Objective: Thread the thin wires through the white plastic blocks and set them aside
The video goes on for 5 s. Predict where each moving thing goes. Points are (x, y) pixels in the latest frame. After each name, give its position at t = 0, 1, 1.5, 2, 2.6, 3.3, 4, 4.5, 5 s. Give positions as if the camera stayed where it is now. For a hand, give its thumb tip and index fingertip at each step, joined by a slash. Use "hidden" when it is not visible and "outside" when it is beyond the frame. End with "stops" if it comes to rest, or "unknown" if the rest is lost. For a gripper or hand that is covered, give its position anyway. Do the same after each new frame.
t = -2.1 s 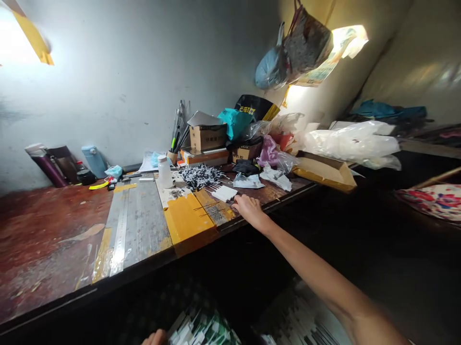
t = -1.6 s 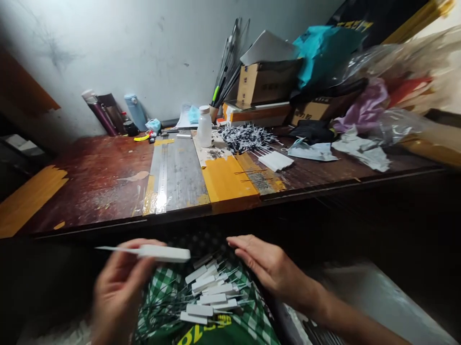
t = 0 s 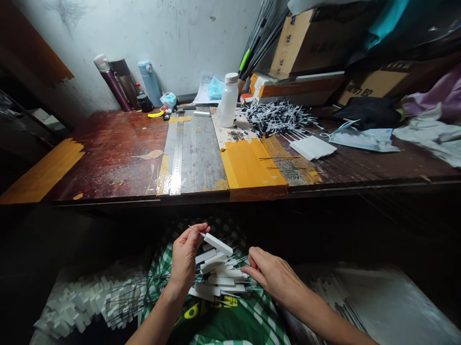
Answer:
white plastic block with wire: (218, 244) (226, 253) (227, 251) (229, 252) (228, 250) (227, 254) (288, 181) (326, 141) hidden
left hand: (197, 226)/(204, 226) (209, 232)/(212, 233) (209, 231)/(214, 232) (210, 232)/(215, 233) (210, 232)/(215, 233) (208, 230)/(214, 231) (211, 254)/(206, 255) (208, 255)/(204, 255) (191, 242)/(189, 228)
right hand: (245, 267)/(255, 272) (235, 260)/(240, 282) (242, 267)/(245, 277) (242, 271)/(251, 274) (242, 269)/(247, 273) (241, 273)/(247, 282) (309, 203)/(304, 202) (332, 151)/(332, 150) (254, 246)/(239, 238)

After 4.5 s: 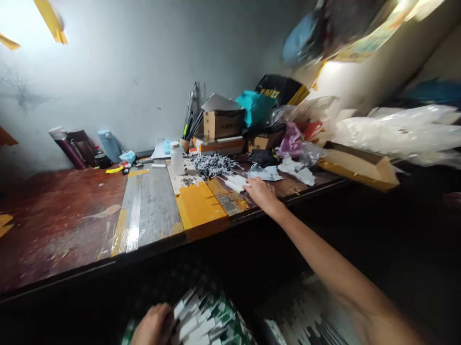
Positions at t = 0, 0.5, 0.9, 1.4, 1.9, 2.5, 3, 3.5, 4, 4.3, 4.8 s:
white plastic block with wire: hidden (135, 285) (176, 296) (179, 296) (180, 296) (176, 300) (179, 298) stops
left hand: (172, 313)/(168, 317) (147, 296)/(145, 283) (150, 284)/(157, 279) (153, 282)/(162, 280) (154, 282)/(165, 280) (155, 282)/(162, 286) (155, 281)/(164, 281) (155, 282)/(164, 282) (157, 280)/(165, 282) (169, 283)/(166, 277) (169, 280)/(167, 272)
right hand: (244, 187)/(245, 186) (203, 278)/(192, 275) (201, 305)/(202, 318) (204, 310)/(211, 314) (207, 313)/(214, 310) (199, 313)/(205, 332) (202, 315)/(207, 326) (205, 320)/(212, 322) (206, 318)/(216, 318) (206, 321)/(211, 321) (204, 316)/(202, 330)

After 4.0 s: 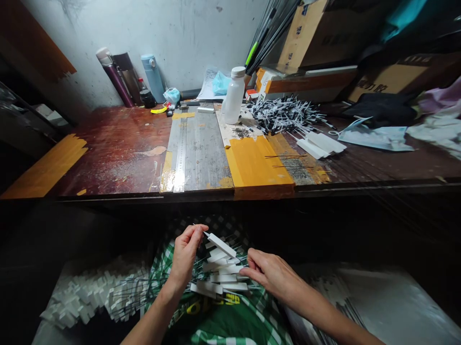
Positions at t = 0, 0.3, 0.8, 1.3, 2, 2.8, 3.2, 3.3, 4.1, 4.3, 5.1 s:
left hand: (202, 227)/(208, 229) (213, 233)/(208, 225) (213, 230)/(209, 221) (200, 222)/(207, 221) (202, 224)/(208, 223) (203, 226)/(206, 224) (200, 223)/(206, 222) (200, 224)/(206, 223) (202, 224)/(208, 223) (207, 226)/(210, 225) (211, 226)/(210, 221)
right hand: (243, 269)/(255, 274) (242, 270)/(248, 273) (243, 268)/(239, 277) (242, 268)/(242, 275) (243, 272)/(254, 276) (243, 266)/(240, 279) (243, 267)/(243, 276) (243, 268)/(247, 276) (243, 272)/(255, 276) (243, 271)/(253, 275) (244, 269)/(238, 277)

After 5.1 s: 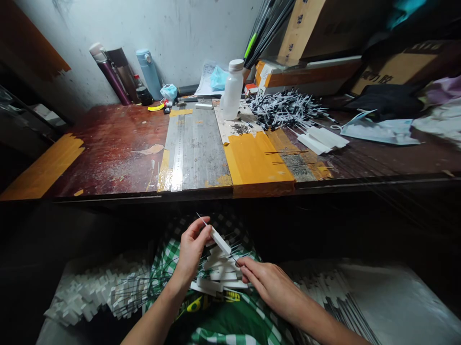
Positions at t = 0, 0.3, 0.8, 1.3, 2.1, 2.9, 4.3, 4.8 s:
left hand: (210, 225)/(209, 220) (198, 218)/(203, 218) (200, 221)/(205, 220) (203, 222)/(208, 221) (204, 223)/(209, 221) (205, 224)/(209, 224) stops
right hand: (243, 267)/(238, 275) (243, 267)/(245, 276) (245, 263)/(240, 267) (247, 265)/(254, 270) (246, 265)/(258, 268) (245, 264)/(246, 277) (245, 269)/(254, 274) (247, 265)/(253, 268)

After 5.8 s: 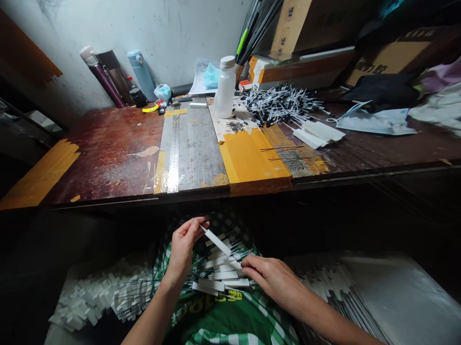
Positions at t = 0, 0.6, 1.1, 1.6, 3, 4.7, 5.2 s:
white plastic block with wire: (218, 242) (219, 240) (221, 238) (221, 238) (220, 238) (300, 141) (300, 141)
left hand: (199, 220)/(204, 219) (198, 221)/(204, 219) (200, 220)/(206, 218) (201, 221)/(207, 219) (214, 225)/(208, 218) (219, 240)/(224, 238) (216, 235)/(217, 224)
right hand: (245, 267)/(243, 275) (245, 263)/(239, 268) (251, 263)/(242, 266) (251, 265)/(257, 271) (244, 264)/(244, 276) (320, 171)/(312, 169) (249, 242)/(239, 242)

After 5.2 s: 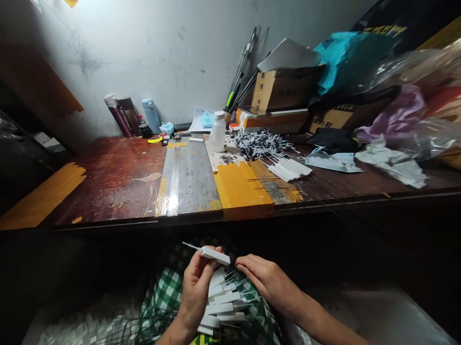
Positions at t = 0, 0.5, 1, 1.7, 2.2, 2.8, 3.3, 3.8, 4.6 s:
left hand: (211, 257)/(212, 247) (192, 242)/(198, 240) (193, 242)/(200, 241) (206, 250)/(201, 242) (193, 241)/(198, 240) (197, 242)/(203, 242) (198, 243)/(203, 242) (209, 249)/(202, 240) (195, 240)/(199, 240)
right hand: (241, 266)/(232, 266) (239, 280)/(243, 287) (240, 282)/(248, 286) (235, 284)/(237, 293) (237, 286)/(240, 295) (237, 287)/(243, 295) (237, 287)/(248, 292) (232, 292)/(239, 298) (234, 291)/(241, 298)

